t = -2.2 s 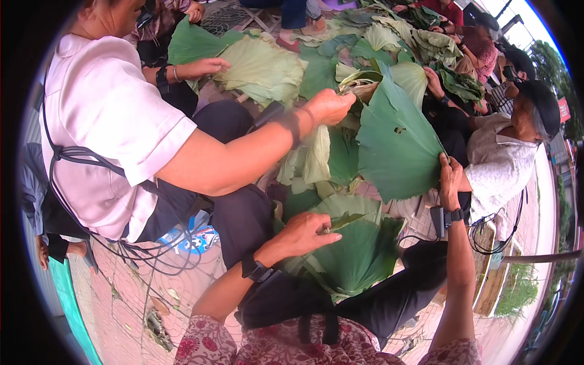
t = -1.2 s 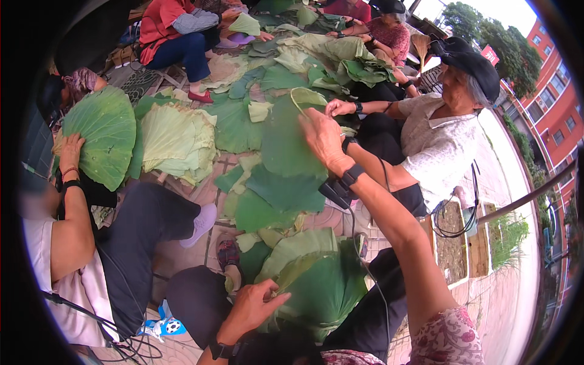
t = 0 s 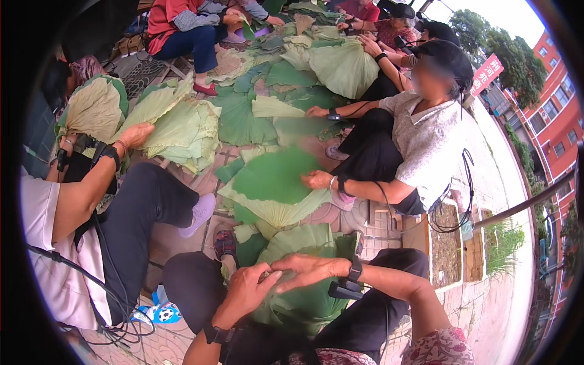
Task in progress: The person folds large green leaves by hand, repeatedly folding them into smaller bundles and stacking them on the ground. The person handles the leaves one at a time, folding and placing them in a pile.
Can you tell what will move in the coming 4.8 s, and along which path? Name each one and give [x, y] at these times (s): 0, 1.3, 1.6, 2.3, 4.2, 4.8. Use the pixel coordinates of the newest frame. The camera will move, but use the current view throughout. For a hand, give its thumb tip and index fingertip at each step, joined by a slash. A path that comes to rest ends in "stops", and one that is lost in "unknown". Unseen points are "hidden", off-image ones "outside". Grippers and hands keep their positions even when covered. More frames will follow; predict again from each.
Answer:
folded green lotus leaf: [306, 297] [304, 292] [296, 292] [240, 113] [269, 195] [269, 195]
pale veined lotus leaf: hidden hidden hidden [253, 256] [294, 238] [279, 229]
left hand: [280, 276]/[270, 274] [285, 269]/[279, 260] [279, 263]/[274, 257] [281, 256]/[282, 247] [282, 235]/[274, 236] [261, 217]/[271, 220]
right hand: [277, 285]/[272, 276] [310, 262]/[300, 254] [301, 265]/[296, 258] [290, 143]/[292, 136] [314, 264]/[315, 244] [295, 273]/[303, 253]

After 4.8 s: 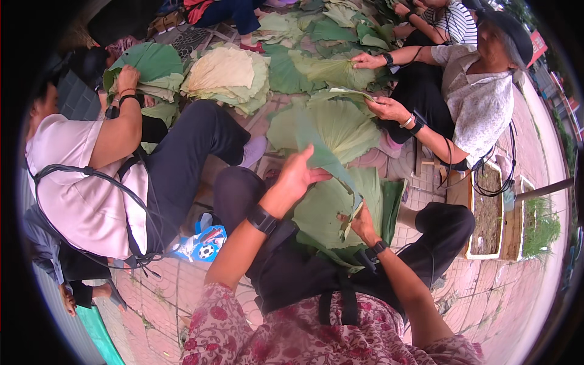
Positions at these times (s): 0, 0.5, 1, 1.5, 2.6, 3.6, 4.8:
pale veined lotus leaf: [328, 164] [342, 174] [316, 169] [308, 183] [316, 134] [335, 155] [335, 155]
left hand: [312, 145]/[321, 151] [288, 149]/[304, 157] [307, 152]/[324, 169] [363, 218]/[355, 224] [358, 227]/[349, 229] [235, 209]/[219, 181] [192, 64]/[194, 61]
right hand: [341, 212]/[350, 193] [336, 199]/[334, 195] [345, 207]/[345, 204] [346, 204]/[344, 195] [332, 155]/[336, 153] [320, 97]/[324, 95] [335, 73]/[331, 72]

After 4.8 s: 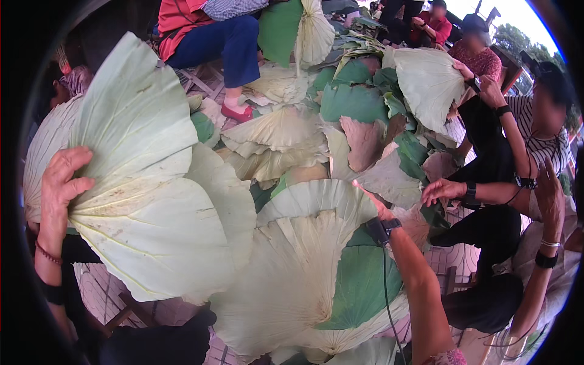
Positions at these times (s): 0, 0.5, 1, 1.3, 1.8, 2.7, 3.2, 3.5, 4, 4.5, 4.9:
bunch of green and brown lotus leaves: [328, 199] [328, 199] [293, 191] [349, 101] hidden outside outside outside outside outside outside
yellowish folded lotus leaf: [278, 278] [278, 278] [278, 278] [278, 278] [278, 278] [278, 278] [278, 278] [264, 275] [297, 353] outside outside
left hand: [90, 202]/[93, 191] [116, 231]/[124, 221] [61, 202]/[64, 192] unknown
right hand: [361, 191]/[353, 183] [330, 190]/[336, 179] [314, 178]/[318, 178] [341, 87]/[346, 84] unknown

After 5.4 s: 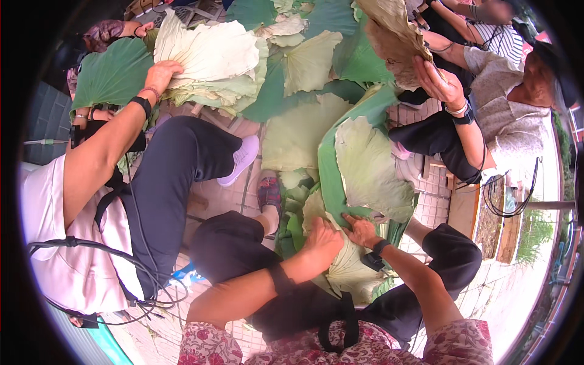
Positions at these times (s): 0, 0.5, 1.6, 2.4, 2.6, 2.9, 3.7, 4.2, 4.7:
bunch of green and brown lotus leaves: [356, 196] [343, 202] [349, 260] [371, 264] [371, 264] [371, 264] hidden hidden hidden
dried beige lotus leaf: hidden hidden [344, 242] [344, 242] [347, 234] [372, 263] [363, 222] [309, 142] [315, 76]
large dark green lotus leaf with pale underside: hidden hidden hidden hidden hidden [375, 280] [343, 242] stops
left hand: [325, 247]/[330, 238] [326, 248]/[331, 239] [301, 284]/[299, 267] [346, 284]/[340, 275] [341, 279]/[334, 273] [357, 283]/[355, 266] [352, 285]/[355, 279] [349, 301]/[353, 292] [349, 301]/[352, 293]
right hand: [343, 230]/[345, 214] [331, 193]/[346, 171] [352, 271]/[349, 251] [346, 212]/[337, 195] [354, 233]/[349, 221] [378, 266]/[376, 258] [372, 120]/[366, 116] [346, 149]/[345, 153] [363, 94]/[359, 98]

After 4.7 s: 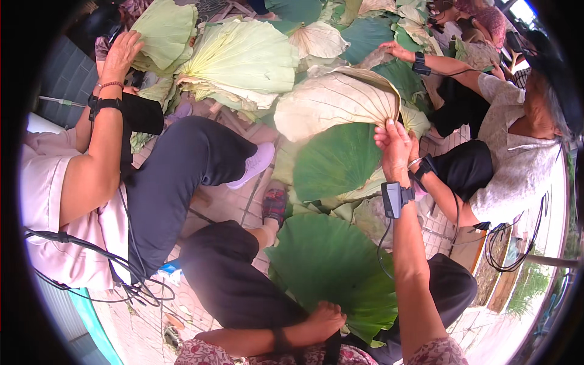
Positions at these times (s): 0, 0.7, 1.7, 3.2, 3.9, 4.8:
dried beige lotus leaf: [336, 102] [342, 153] hidden hidden hidden hidden
large dark green lotus leaf with pale underside: [336, 269] [312, 270] [273, 332] [338, 356] [403, 346] [271, 289]
left hand: [331, 325]/[336, 319] [334, 317]/[332, 315] [351, 267]/[344, 251] [351, 276]/[347, 268] [330, 276]/[329, 266] [330, 263]/[337, 273]
right hand: [385, 123]/[380, 126] [353, 182]/[349, 188] [376, 289]/[373, 273] [375, 277]/[376, 264] [368, 264]/[373, 248] [396, 230]/[388, 216]

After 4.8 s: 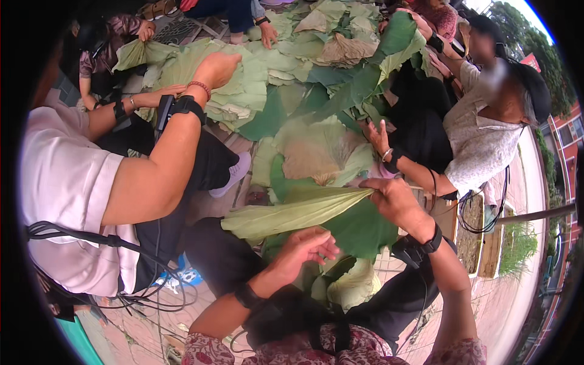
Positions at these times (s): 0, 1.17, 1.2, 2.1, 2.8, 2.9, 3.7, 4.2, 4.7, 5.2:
large dark green lotus leaf with pale underside: [301, 212] [364, 101] [359, 102] [331, 136] [318, 143] stops
left hand: [325, 234]/[332, 243] [364, 272]/[355, 268] [364, 271]/[354, 268] [354, 274]/[347, 271] [346, 274]/[341, 269] [346, 275]/[340, 270] [338, 261]/[331, 256] [320, 262]/[312, 257] [319, 257]/[312, 252] [321, 251]/[318, 246]
right hand: [373, 198]/[364, 188] [469, 98]/[470, 80] [465, 98]/[465, 79] [367, 131]/[369, 115] [330, 183]/[333, 171] [331, 185]/[333, 174] [327, 244]/[334, 223] [336, 240]/[341, 234] [340, 252]/[344, 238] [345, 258]/[341, 247]

